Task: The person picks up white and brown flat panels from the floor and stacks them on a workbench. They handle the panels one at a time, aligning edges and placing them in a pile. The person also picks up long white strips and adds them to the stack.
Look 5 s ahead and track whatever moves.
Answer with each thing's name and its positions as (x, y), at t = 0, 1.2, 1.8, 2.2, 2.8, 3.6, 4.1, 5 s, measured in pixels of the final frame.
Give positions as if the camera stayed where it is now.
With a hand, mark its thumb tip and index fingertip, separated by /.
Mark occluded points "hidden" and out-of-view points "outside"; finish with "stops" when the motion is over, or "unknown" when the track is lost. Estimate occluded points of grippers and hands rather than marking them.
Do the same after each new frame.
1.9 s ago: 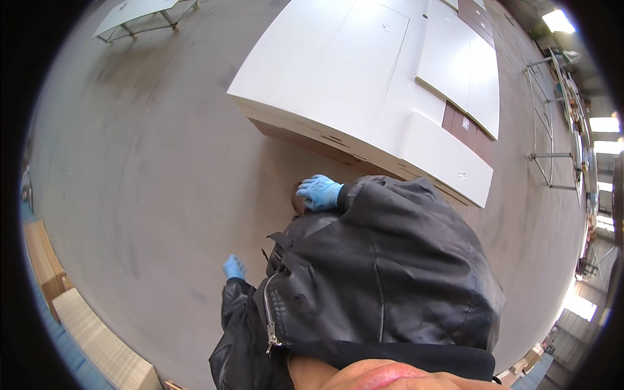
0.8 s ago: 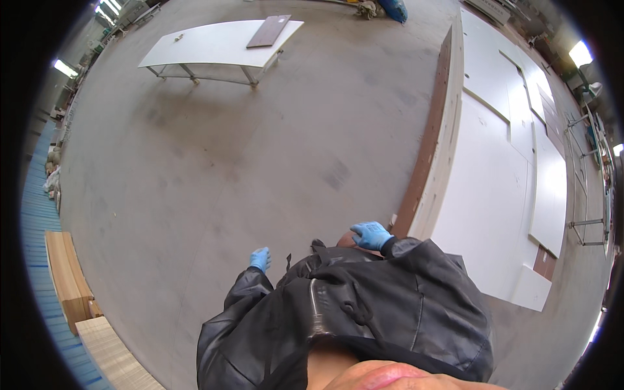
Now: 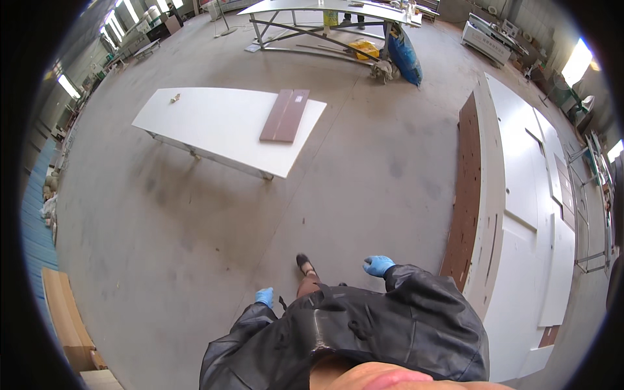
brown panel with a light stripe and label: (285, 115) (291, 109) (300, 115) (290, 96) (219, 56) (165, 15) (171, 4) (146, 12)
left hand: (272, 286)/(272, 290) (273, 155)/(264, 156) (292, 158)/(288, 167) (273, 137)/(271, 147) (229, 81)/(220, 88) (194, 38)/(191, 44) (207, 20)/(205, 27) (175, 33)/(171, 40)
right hand: (364, 263)/(366, 260) (315, 155)/(328, 158) (321, 156)/(327, 167) (305, 146)/(305, 160) (212, 107)/(209, 126) (151, 71)/(153, 80) (163, 49)/(165, 62) (131, 58)/(131, 71)

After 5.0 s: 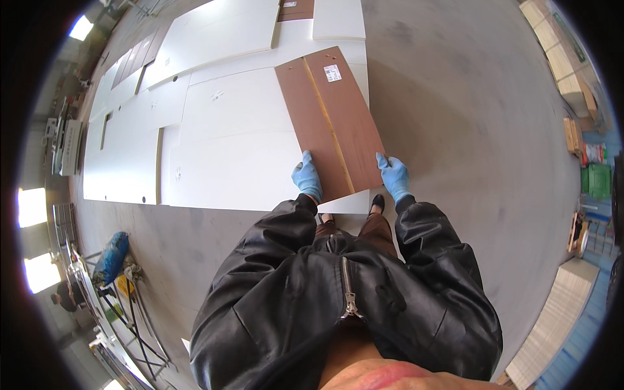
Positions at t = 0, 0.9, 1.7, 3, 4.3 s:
brown panel with a light stripe and label: (329, 123) (328, 100) (351, 87) (291, 302) (298, 264)
left hand: (304, 154)/(313, 168) (328, 135)/(339, 138) (363, 120)/(376, 132) (268, 315)/(268, 320) (284, 278)/(283, 289)
right hand: (376, 158)/(381, 169) (388, 98)/(386, 95) (402, 86)/(404, 85) (389, 274)/(395, 274) (388, 274)/(389, 276)

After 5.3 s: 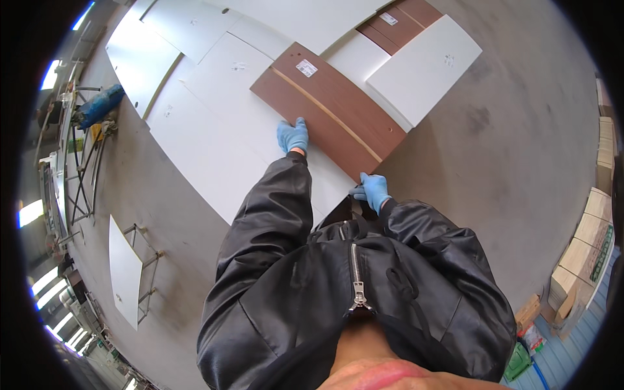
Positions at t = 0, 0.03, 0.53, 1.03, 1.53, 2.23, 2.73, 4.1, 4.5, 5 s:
brown panel with a light stripe and label: (328, 109) (329, 109) (336, 104) (331, 97) (331, 97) hidden hidden hidden hidden hidden
left hand: (303, 119)/(293, 126) (303, 119)/(293, 125) (303, 135)/(297, 135) (311, 246)/(314, 247) (270, 283)/(274, 283) (204, 302)/(209, 302) (181, 285)/(186, 287) (99, 237)/(101, 236) (83, 206)/(83, 207) (74, 173)/(76, 174)
right hand: (362, 173)/(359, 181) (362, 173)/(360, 180) (364, 164)/(363, 171) (378, 144)/(372, 154) (328, 138)/(338, 124) (166, 213)/(169, 211) (138, 208)/(142, 208) unknown

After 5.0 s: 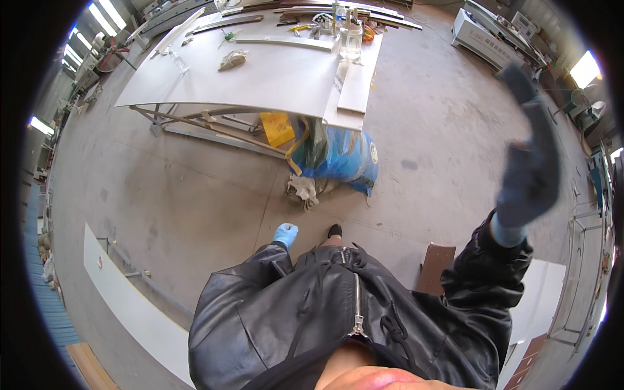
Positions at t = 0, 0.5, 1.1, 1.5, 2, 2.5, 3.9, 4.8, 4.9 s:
left hand: (297, 226)/(296, 230) (358, 124)/(350, 115) (417, 97)/(409, 92) (425, 67)/(419, 61) (411, 7)/outside (421, 18)/(416, 12) outside outside outside
right hand: (484, 144)/(492, 106) (448, 151)/(445, 146) (463, 116)/(459, 115) (459, 87)/(456, 87) (436, 64)/(432, 66) (426, 59)/(421, 60) (461, 51)/(463, 54) outside (356, 2)/(357, 4)

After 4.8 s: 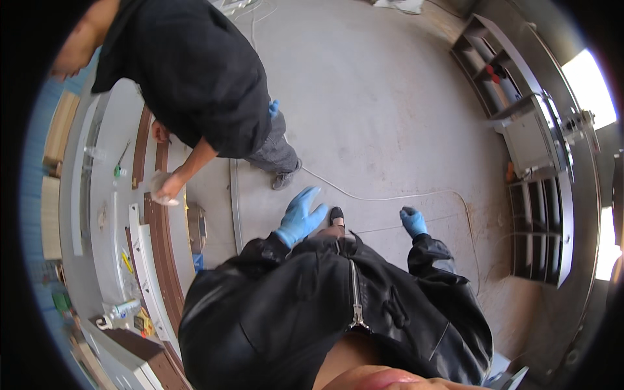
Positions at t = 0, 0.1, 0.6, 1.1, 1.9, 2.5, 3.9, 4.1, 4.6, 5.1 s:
bundle of long white printed strips: (234, 6) (234, 6) (234, 6) (234, 6) (202, 35) (204, 30) (206, 45) (205, 38) stops
left hand: (324, 207)/(316, 189) (336, 177)/(329, 160) (333, 67)/(322, 62) (272, 36)/(265, 39) (219, 17)/(215, 25) (191, 19)/(196, 24) (194, 24)/(194, 29) (187, 30)/(190, 38) (200, 22)/(196, 31) (200, 21)/(199, 27)
right hand: (401, 211)/(404, 208) (393, 213)/(394, 215) (413, 150)/(416, 157) (340, 35)/(342, 37) (243, 7)/(245, 10) outside/(235, 0) (228, 19)/(231, 27) (228, 15)/(229, 22) (224, 9)/(227, 14) (220, 11)/(225, 12)

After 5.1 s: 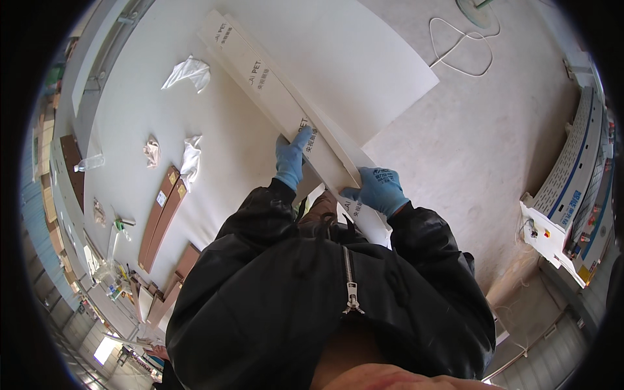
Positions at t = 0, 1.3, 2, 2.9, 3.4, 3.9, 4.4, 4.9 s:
bundle of long white printed strips: (297, 127) (317, 122) (327, 112) (236, 313) (262, 341) (247, 389) outside (164, 369)
left hand: (309, 130)/(301, 127) (266, 123)/(291, 118) (233, 95)/(262, 69) (247, 356)/(202, 322) (326, 345)/(276, 332) (322, 383)/(306, 375) outside/(258, 384) (193, 380)/(186, 371)
right hand: (344, 193)/(359, 181) (369, 191)/(365, 190) (389, 206)/(373, 177) (388, 163)/(325, 173) (285, 118)/(279, 144) (215, 269)/(236, 276) (195, 324)/(209, 323) (150, 328)/(161, 328)

